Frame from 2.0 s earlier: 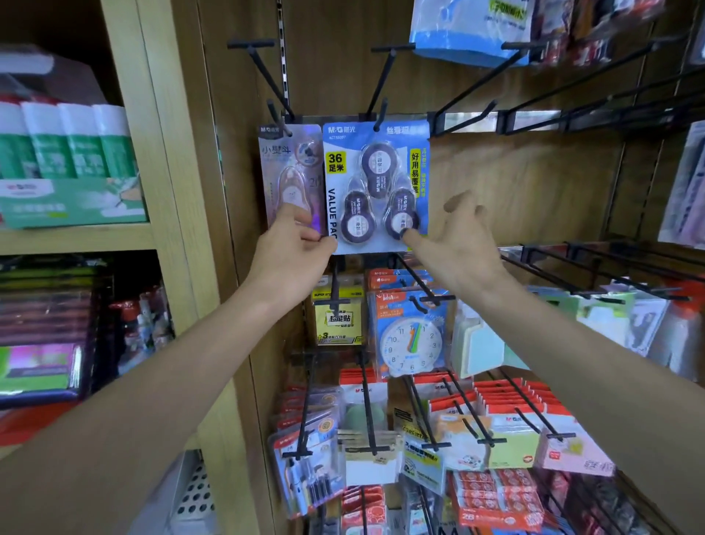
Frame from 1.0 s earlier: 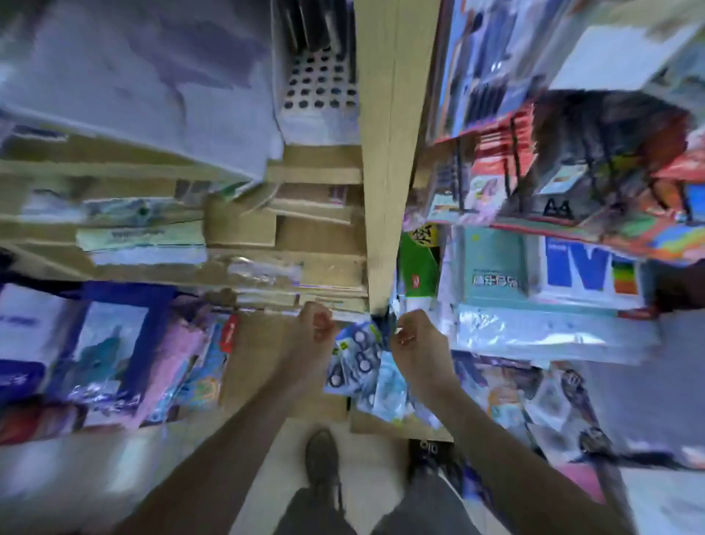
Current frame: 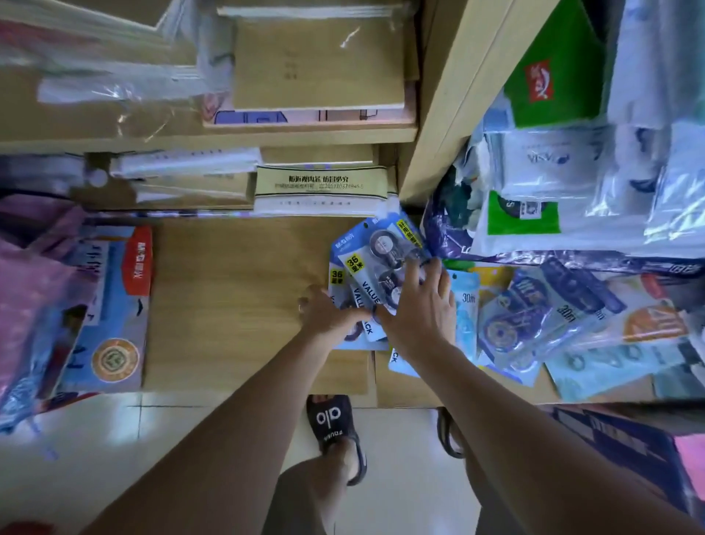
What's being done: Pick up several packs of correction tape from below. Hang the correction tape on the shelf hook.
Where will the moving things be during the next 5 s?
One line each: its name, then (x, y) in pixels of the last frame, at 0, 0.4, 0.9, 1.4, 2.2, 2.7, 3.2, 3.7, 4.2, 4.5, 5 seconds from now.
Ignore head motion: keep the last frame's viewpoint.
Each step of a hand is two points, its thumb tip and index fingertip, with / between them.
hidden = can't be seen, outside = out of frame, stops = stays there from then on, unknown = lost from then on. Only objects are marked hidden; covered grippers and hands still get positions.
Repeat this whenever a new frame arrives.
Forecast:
blue correction tape value pack: (384, 265) (383, 268) (328, 277) (294, 135) hidden hidden hidden hidden hidden hidden hidden
blue correction tape value pack: (346, 307) (354, 322) (286, 330) outside hidden hidden hidden hidden hidden hidden hidden
left hand: (380, 315)/(341, 299) (375, 305)/(367, 292) (291, 294)/(286, 290) unknown
right hand: (376, 306)/(414, 258) (377, 298)/(416, 262) (318, 320)/(357, 268) (344, 230)/(492, 144) unknown

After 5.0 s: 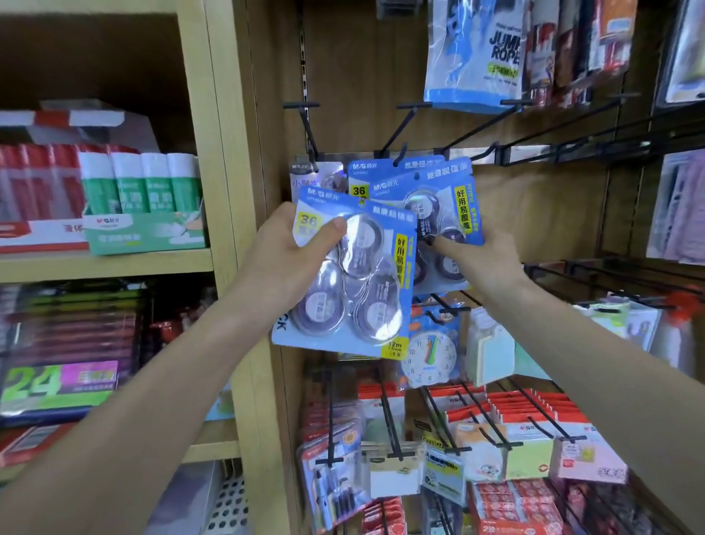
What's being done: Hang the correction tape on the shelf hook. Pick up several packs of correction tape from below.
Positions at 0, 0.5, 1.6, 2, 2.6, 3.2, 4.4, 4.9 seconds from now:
blue correction tape value pack: (430, 224) (518, 211) (452, 226) (447, 227) (444, 223) (409, 211) (397, 230) hidden
blue correction tape value pack: (348, 274) (369, 230) (372, 212) (372, 219) (371, 216) hidden hidden hidden
left hand: (340, 214)/(331, 224) (354, 183)/(344, 187) (382, 193)/(374, 175) (382, 199)/(370, 189) (379, 217)/(366, 189) (391, 225)/(356, 186) (339, 374)/(326, 343) outside
right hand: (431, 241)/(438, 227) (521, 226)/(527, 212) (457, 237)/(455, 223) (449, 240)/(449, 230) (448, 240)/(456, 226) (413, 214)/(416, 208) (406, 356)/(423, 338) outside

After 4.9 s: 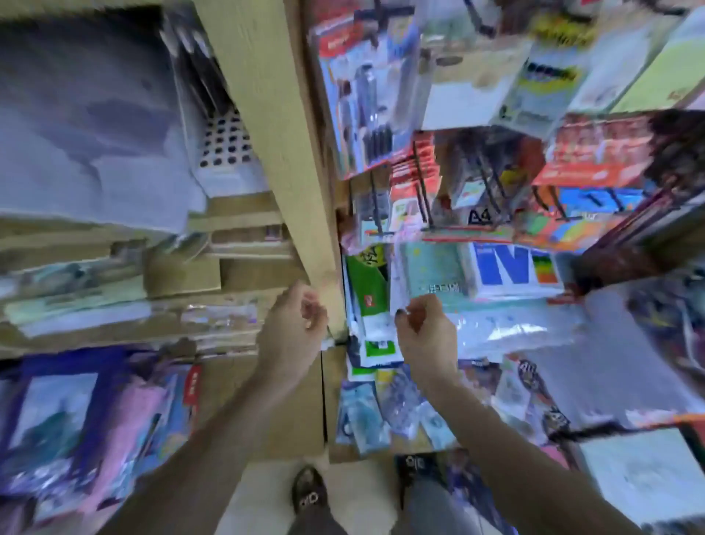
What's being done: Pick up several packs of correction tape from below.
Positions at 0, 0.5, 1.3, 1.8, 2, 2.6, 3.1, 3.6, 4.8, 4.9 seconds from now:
blue correction tape value pack: (345, 422) (345, 422) (343, 417) (340, 412) (343, 409) (364, 397) (365, 395) (348, 399) (425, 310) (451, 254)
teal correction tape pack: (366, 416) (366, 416) (359, 410) (359, 411) (365, 406) (404, 396) (406, 393) (413, 391) (541, 297) (571, 274)
left hand: (322, 308)/(318, 302) (340, 415)/(319, 404) (355, 416)/(354, 419) (355, 413)/(351, 410) (357, 409)/(355, 404) (365, 394)/(364, 392) (366, 386)/(365, 385) (344, 388)/(342, 392) (415, 296)/(417, 295) (438, 244)/(442, 242)
right hand: (402, 312)/(410, 314) (377, 432)/(393, 433) (357, 428)/(383, 430) (359, 433)/(368, 426) (366, 428)/(373, 419) (403, 409)/(424, 414) (402, 407)/(413, 411) (404, 406)/(412, 407) unknown

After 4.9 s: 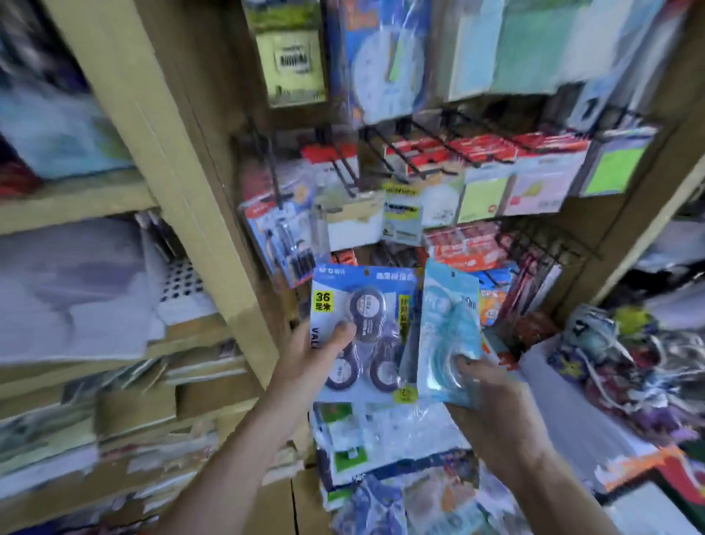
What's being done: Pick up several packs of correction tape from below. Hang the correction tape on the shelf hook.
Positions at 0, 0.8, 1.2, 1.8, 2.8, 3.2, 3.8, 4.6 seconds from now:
blue correction tape value pack: (363, 334) outside outside outside outside outside stops
teal correction tape pack: (449, 333) outside outside outside outside outside outside outside
left hand: (351, 328)/(352, 326) outside outside outside outside outside outside outside
right hand: (424, 372)/(443, 349) outside outside outside outside outside outside outside

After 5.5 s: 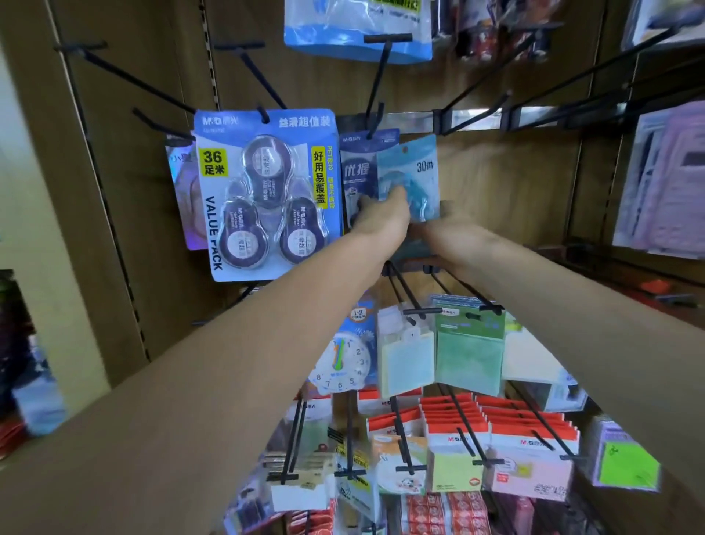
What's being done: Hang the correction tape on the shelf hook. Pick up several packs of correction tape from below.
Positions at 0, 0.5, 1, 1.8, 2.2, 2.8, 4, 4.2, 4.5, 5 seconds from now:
teal correction tape pack: (409, 193) (415, 166) (394, 186) (387, 184) (382, 186) (374, 177) hidden hidden hidden hidden
purple correction tape pack: (361, 179) (350, 148) hidden hidden hidden hidden hidden hidden hidden hidden
left hand: (405, 178)/(378, 198) (418, 218)/(378, 183) (406, 231)/(362, 168) (402, 228)/(357, 162) (386, 226)/(370, 191) (374, 237)/(378, 187) outside outside outside outside
right hand: (395, 229)/(396, 217) (425, 226)/(403, 200) (407, 236)/(387, 227) (405, 217)/(394, 203) (392, 213)/(389, 209) (377, 207)/(381, 216) outside outside outside outside

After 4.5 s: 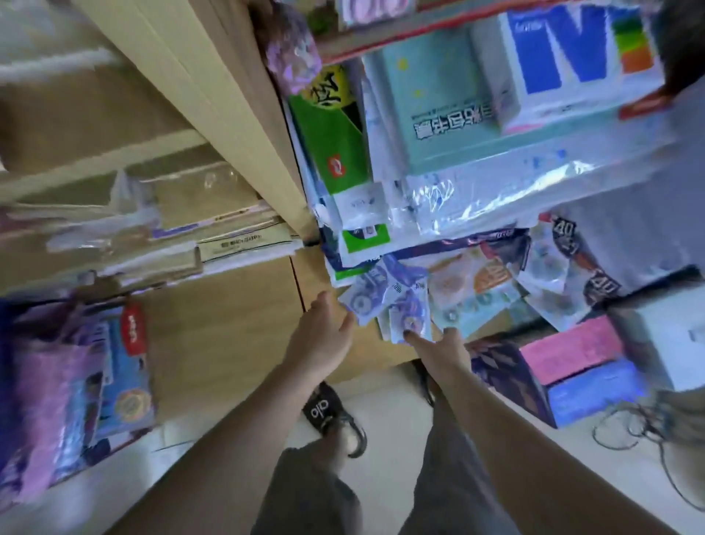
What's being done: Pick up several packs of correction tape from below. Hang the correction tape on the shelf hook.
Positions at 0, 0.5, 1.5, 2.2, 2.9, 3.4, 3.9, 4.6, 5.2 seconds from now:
bunch of purple and yellow correction tape packs: (391, 298) (394, 291) (380, 301) (403, 317) hidden hidden hidden hidden hidden
left hand: (350, 309)/(332, 297) (386, 307)/(356, 281) (380, 310)/(368, 308) (400, 332)/(389, 312) unknown
right hand: (407, 332)/(436, 334) (392, 314)/(421, 319) (385, 312)/(399, 315) (414, 330)/(409, 325) unknown

